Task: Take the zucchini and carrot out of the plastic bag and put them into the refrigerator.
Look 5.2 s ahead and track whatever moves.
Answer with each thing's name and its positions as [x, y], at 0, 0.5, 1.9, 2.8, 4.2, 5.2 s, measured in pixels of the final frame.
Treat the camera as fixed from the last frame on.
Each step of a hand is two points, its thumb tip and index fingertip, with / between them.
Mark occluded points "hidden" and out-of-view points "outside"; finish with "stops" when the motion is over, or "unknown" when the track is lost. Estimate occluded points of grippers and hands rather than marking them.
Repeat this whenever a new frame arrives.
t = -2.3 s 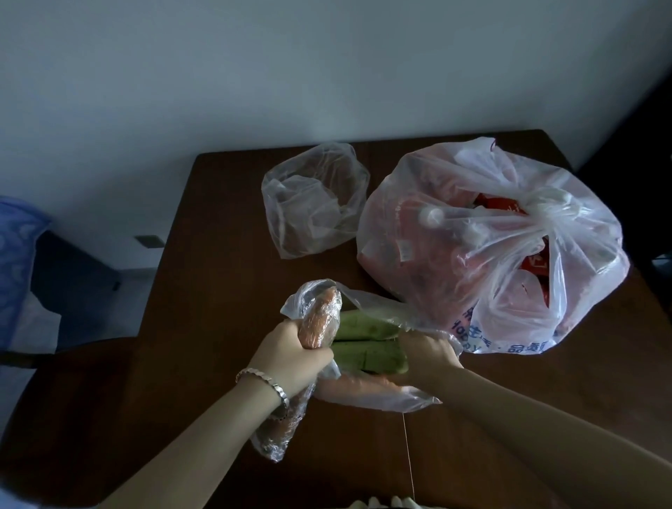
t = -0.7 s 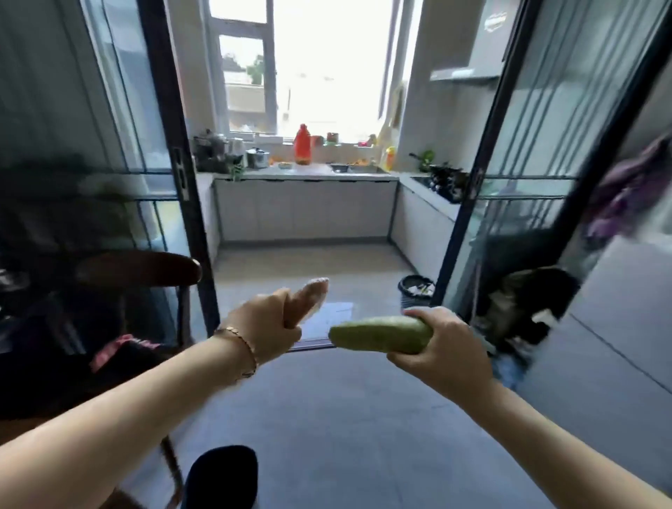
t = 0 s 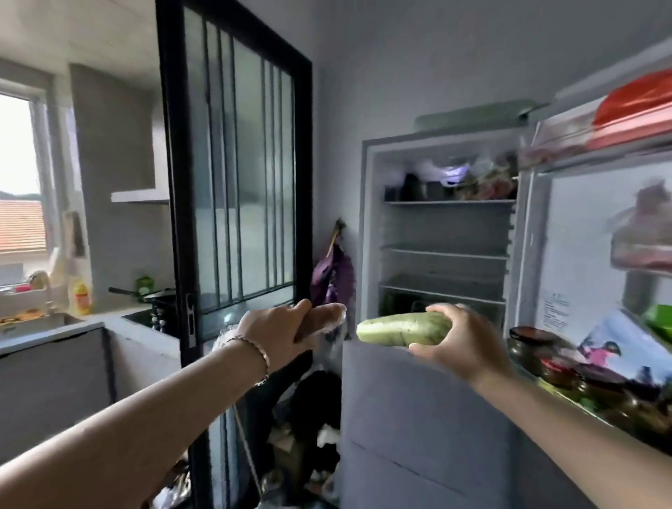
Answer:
plastic-wrapped carrot: [310, 322] [388, 240] [422, 196] [406, 196] hidden hidden
short green zucchini: [410, 330] [446, 221] [422, 189] [422, 189] hidden hidden
left hand: [322, 333]/[311, 305] [392, 240]/[390, 231] [420, 196]/[425, 188] [394, 202]/[397, 190] unknown
right hand: [410, 346]/[421, 308] [440, 232]/[458, 208] [426, 196]/[427, 196] [419, 201]/[420, 199] unknown

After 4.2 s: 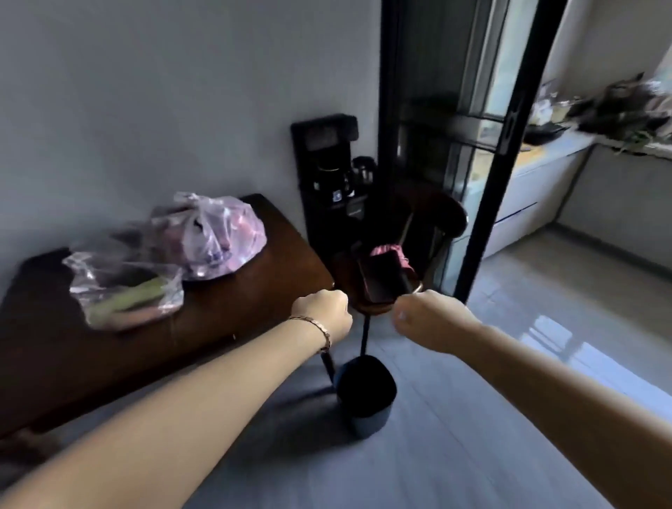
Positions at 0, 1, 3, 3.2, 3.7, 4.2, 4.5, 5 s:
long green zucchini: [128, 298] [128, 298] [165, 250] [163, 235] [138, 202] [167, 188] [229, 209] [371, 365]
unwrapped orange carrot: [136, 317] [136, 317] [127, 283] [100, 251] [48, 208] [115, 173] [188, 171] [382, 232]
clear plastic vegetable bag: [126, 291] [113, 254] [118, 274] [85, 250] [85, 250] [85, 250] [85, 250] hidden
left hand: [342, 305]/[343, 310] [120, 271]/[116, 271] [125, 291]/[130, 284] [95, 266]/[95, 259] [60, 227]/[60, 234] [126, 190]/[110, 196] [192, 186]/[184, 188] [352, 238]/[349, 245]
right hand: [400, 312]/[402, 325] [164, 260]/[162, 265] [151, 258]/[163, 247] [144, 243]/[159, 237] [125, 208]/[134, 203] [149, 191]/[162, 179] [212, 206]/[225, 197] [345, 333]/[376, 314]

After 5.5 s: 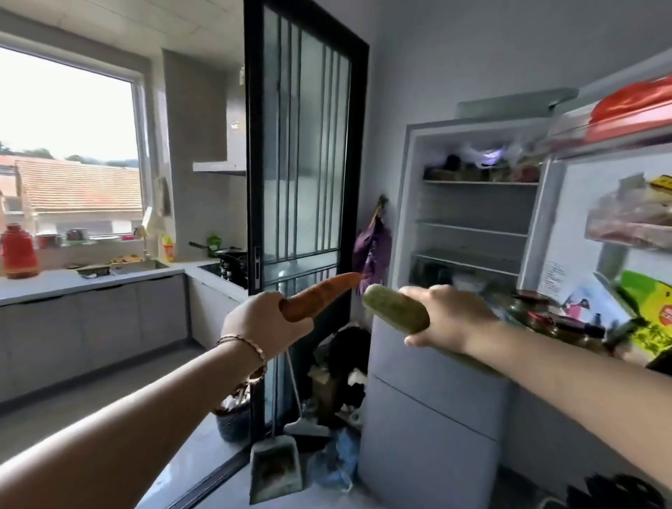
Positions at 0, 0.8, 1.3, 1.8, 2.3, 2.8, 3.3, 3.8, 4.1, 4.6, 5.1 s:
long green zucchini: [420, 323] [451, 200] [464, 160] [453, 167] [449, 166] [442, 167] [449, 166] stops
unwrapped orange carrot: [317, 297] [392, 190] [437, 174] [436, 175] [437, 175] [435, 178] [428, 174] [427, 168] hidden hidden hidden
left hand: [313, 317]/[289, 318] [398, 203]/[390, 199] [436, 181]/[439, 163] [437, 176]/[444, 162] [437, 178]/[443, 163] [434, 181]/[441, 167] [428, 179]/[430, 168] [425, 169]/[426, 161] [431, 172]/[433, 157] [440, 174]/[434, 160] [445, 174]/[438, 160]
right hand: [397, 337]/[390, 285] [450, 205]/[463, 187] [455, 165]/[460, 147] [438, 164]/[445, 159] [450, 169]/[447, 155] [441, 175]/[437, 163] [459, 179]/[448, 164] [459, 179]/[448, 162] [459, 179]/[458, 159] [453, 167]/[465, 153] [446, 166]/[454, 157]

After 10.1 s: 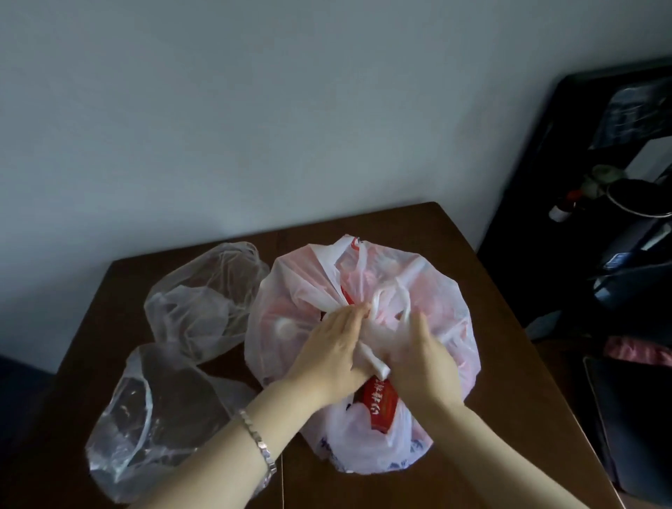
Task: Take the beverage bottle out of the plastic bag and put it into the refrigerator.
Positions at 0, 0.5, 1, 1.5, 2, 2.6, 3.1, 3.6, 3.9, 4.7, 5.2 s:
large white plastic shopping bag: [362, 352] [382, 366] [380, 369] [382, 385] [382, 385] [382, 385] [382, 385] [382, 385] [382, 385] [382, 385] hidden
red juice bottle with white cap: hidden [320, 368] [320, 368] [327, 389] [344, 415] outside [334, 506] [345, 476] [344, 482] hidden hidden
red juice bottle with white cap: hidden [365, 309] [365, 309] [364, 307] [377, 386] [403, 422] [394, 415] [401, 386] [412, 386] hidden hidden
red juice bottle with white cap: hidden [455, 362] [455, 362] [455, 362] [455, 362] [455, 362] [455, 362] [439, 348] [461, 355] hidden hidden
left hand: [391, 359]/[371, 296] [245, 390]/[257, 384] [276, 399]/[266, 409] [338, 348]/[337, 322] [379, 438]/[347, 370] [405, 436]/[386, 410] [415, 410]/[372, 393] [414, 384]/[375, 373] [441, 382]/[393, 360] unknown
right hand: [390, 342]/[399, 321] [551, 350]/[557, 347] [468, 356]/[472, 359] [362, 352]/[353, 329] [356, 384]/[366, 374] [373, 445]/[389, 409] [388, 320]/[380, 305] [403, 306]/[417, 303] [434, 311]/[448, 310] unknown

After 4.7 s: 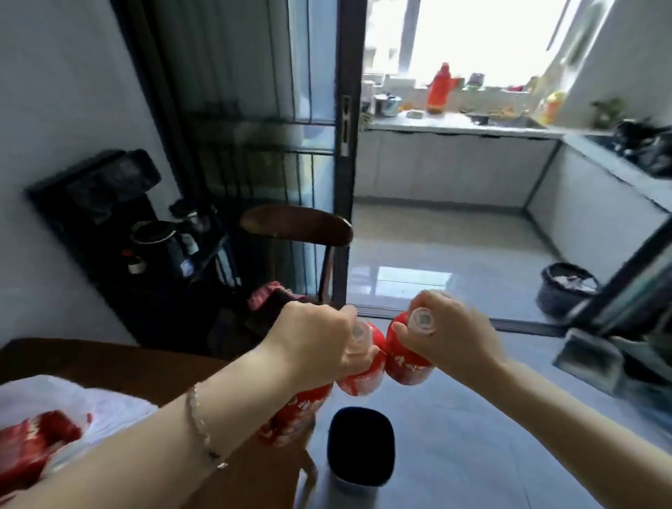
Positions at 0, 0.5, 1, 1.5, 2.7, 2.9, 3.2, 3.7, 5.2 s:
red juice bottle with white cap: [294, 409] outside outside outside outside outside outside outside outside
red juice bottle with white cap: [362, 360] outside outside outside outside outside outside outside outside
red juice bottle with white cap: [410, 352] outside outside outside hidden hidden hidden hidden hidden
left hand: [390, 336]/[353, 320] outside outside outside unknown
right hand: [392, 325]/[407, 319] outside outside outside unknown

